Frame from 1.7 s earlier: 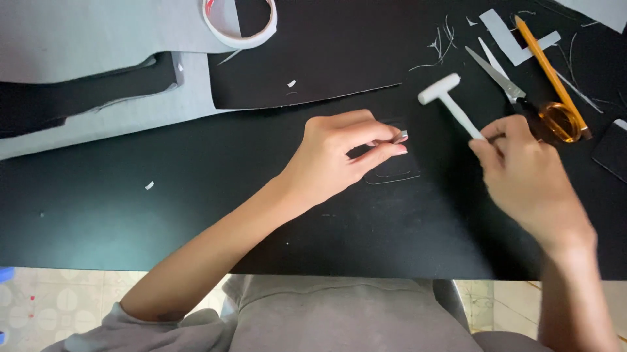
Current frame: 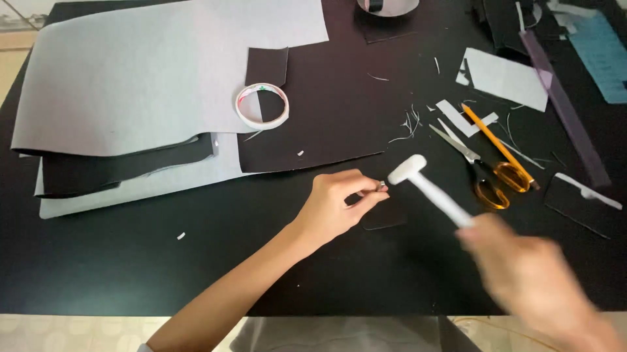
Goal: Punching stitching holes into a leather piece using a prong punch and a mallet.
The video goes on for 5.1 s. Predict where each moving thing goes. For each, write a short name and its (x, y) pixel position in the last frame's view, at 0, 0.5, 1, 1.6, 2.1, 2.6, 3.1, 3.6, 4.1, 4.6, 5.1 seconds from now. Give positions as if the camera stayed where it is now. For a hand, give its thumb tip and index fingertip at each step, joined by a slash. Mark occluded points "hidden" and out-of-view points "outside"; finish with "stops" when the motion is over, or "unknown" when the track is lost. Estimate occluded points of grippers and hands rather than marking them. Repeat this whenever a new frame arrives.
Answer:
white mallet: (433, 193) (450, 189) (567, 145) (468, 125) (401, 141) stops
metal prong punch: (380, 187) (379, 187) (382, 187) (381, 185) (382, 186) (383, 188) (387, 191) (399, 190) (405, 186) (400, 190) (400, 190)
left hand: (386, 197)/(382, 193) (385, 196)/(382, 190) (385, 194)/(381, 189) (386, 195)/(381, 191) (383, 190)/(379, 191) (369, 202)/(366, 192) (347, 208)/(353, 210) (340, 210)/(362, 205) (337, 213)/(362, 208) (337, 227)/(369, 220) (344, 229)/(371, 221)
right hand: (494, 246)/(492, 239) (499, 247)/(495, 253) (515, 229)/(524, 239) (482, 169)/(486, 182) (381, 198)/(382, 171) (374, 195)/(379, 188) (370, 203)/(373, 198) (378, 200)/(379, 197) stops

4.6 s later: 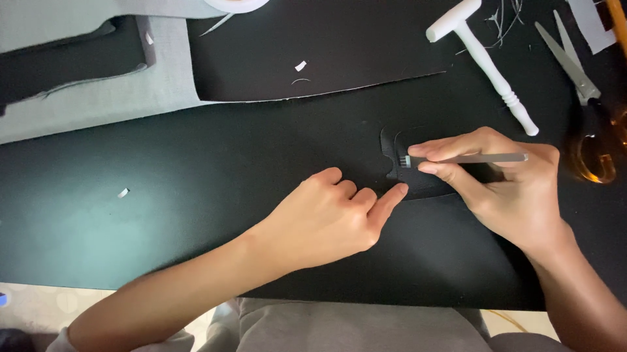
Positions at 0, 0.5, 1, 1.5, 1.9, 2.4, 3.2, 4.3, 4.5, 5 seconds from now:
left hand: (348, 194)/(397, 190) (358, 197)/(401, 193) (356, 198)/(402, 193) (356, 198)/(401, 193) (356, 200)/(402, 193) (356, 198)/(400, 192) (359, 198)/(399, 192) (373, 174)/(385, 169) (368, 170)/(370, 174) (360, 166)/(361, 178)
right hand: (425, 163)/(429, 157) (425, 162)/(428, 158) (425, 161)/(426, 159) (427, 159)/(426, 161) (425, 160)/(426, 161) (422, 161)/(424, 161) (423, 158)/(420, 166) (418, 164)/(414, 168) (417, 166)/(416, 164) (416, 163)/(418, 162)

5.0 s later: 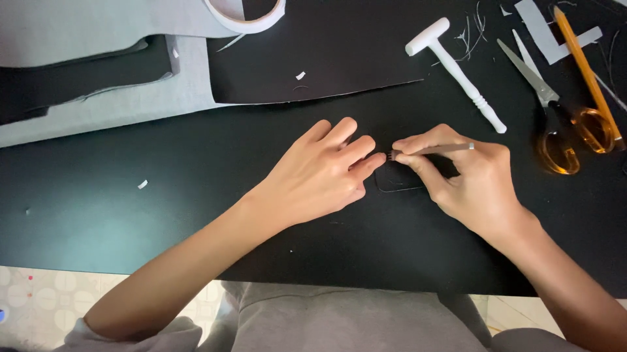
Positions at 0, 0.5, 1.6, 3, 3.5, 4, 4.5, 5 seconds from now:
white mallet: (455, 71) (455, 71) (455, 71) (455, 71) (455, 71) (449, 66) (486, 144) (471, 155)
metal prong punch: (431, 150) (423, 145) (436, 156) (426, 144) (416, 140) (415, 142) (412, 143) (410, 139)
left hand: (354, 158)/(354, 168) (362, 120)/(383, 115) (354, 156)/(372, 139) (368, 145)/(382, 129) (423, 151)/(415, 145) (416, 153)/(411, 149) (414, 155)/(412, 146) (411, 149)/(406, 145)
right hand: (401, 153)/(402, 152) (396, 156)/(402, 158) (406, 154)/(403, 158) (398, 153)/(400, 155) (398, 153)/(400, 149) (471, 95)/(484, 89) (537, 194)/(537, 180) (544, 225)/(538, 205)

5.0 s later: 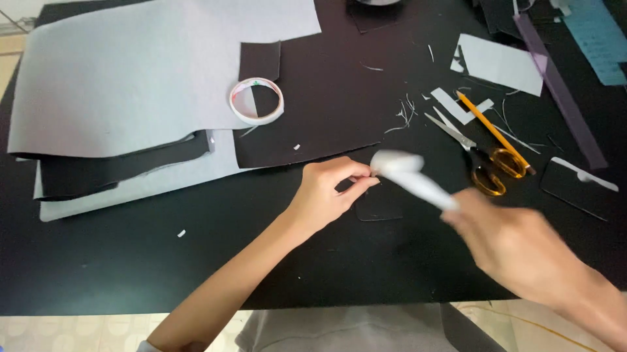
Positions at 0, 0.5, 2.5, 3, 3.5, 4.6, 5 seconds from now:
white mallet: (419, 185) (474, 164) (421, 181) (363, 112) stops
metal prong punch: (372, 175) (373, 171) (372, 174) (373, 172) (378, 174) (391, 178) (393, 179)
left hand: (374, 181)/(370, 178) (375, 180)/(372, 175) (375, 180)/(370, 175) (374, 179)/(371, 178) (373, 180)/(374, 179) (346, 197)/(343, 208) (345, 206)/(350, 205)
right hand: (481, 226)/(471, 212) (511, 222)/(501, 222) (513, 205)/(484, 202) (382, 125)/(391, 126) (372, 177)/(373, 170) (372, 191)/(374, 187) (374, 191)/(375, 185)

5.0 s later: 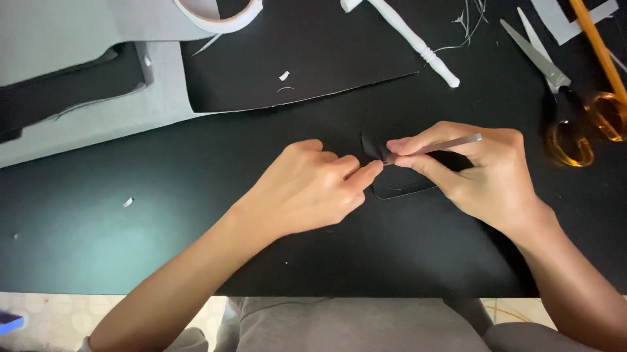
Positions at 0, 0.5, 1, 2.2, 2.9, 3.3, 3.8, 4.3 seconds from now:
metal prong punch: (433, 148) (448, 139) (440, 146) (435, 146) (426, 143) (414, 138) (421, 137) (430, 157)
left hand: (351, 173)/(358, 174) (336, 183)/(372, 172) (360, 190)/(368, 192) (354, 193)/(377, 189) (336, 203)/(382, 187) (394, 150)/(395, 129) (405, 146)/(408, 140) (351, 156)/(362, 156)
right hand: (398, 162)/(401, 154) (412, 148)/(415, 150) (406, 152)/(410, 152) (403, 152)/(402, 154) (399, 152)/(396, 155) (396, 154)/(396, 153) (393, 158)/(403, 155) (396, 165)/(393, 159)

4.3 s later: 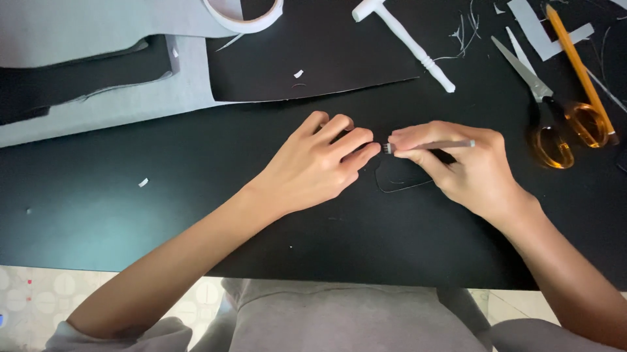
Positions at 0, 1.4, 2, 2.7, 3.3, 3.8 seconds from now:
white mallet: (403, 37) (403, 37) (485, 72) (560, 120) (490, 165) outside
metal prong punch: (430, 146) (413, 129) (416, 131) (414, 131) (414, 130) (410, 123)
left hand: (358, 146)/(369, 146) (414, 133)/(412, 134) (416, 138)/(413, 137) (415, 140)/(412, 139) (413, 139)/(413, 134) (408, 137)/(403, 133)
right hand: (400, 154)/(396, 148) (427, 79)/(443, 45) (535, 110)/(533, 79) (566, 187)/(567, 166) (532, 211)/(535, 211) (624, 242)/outside

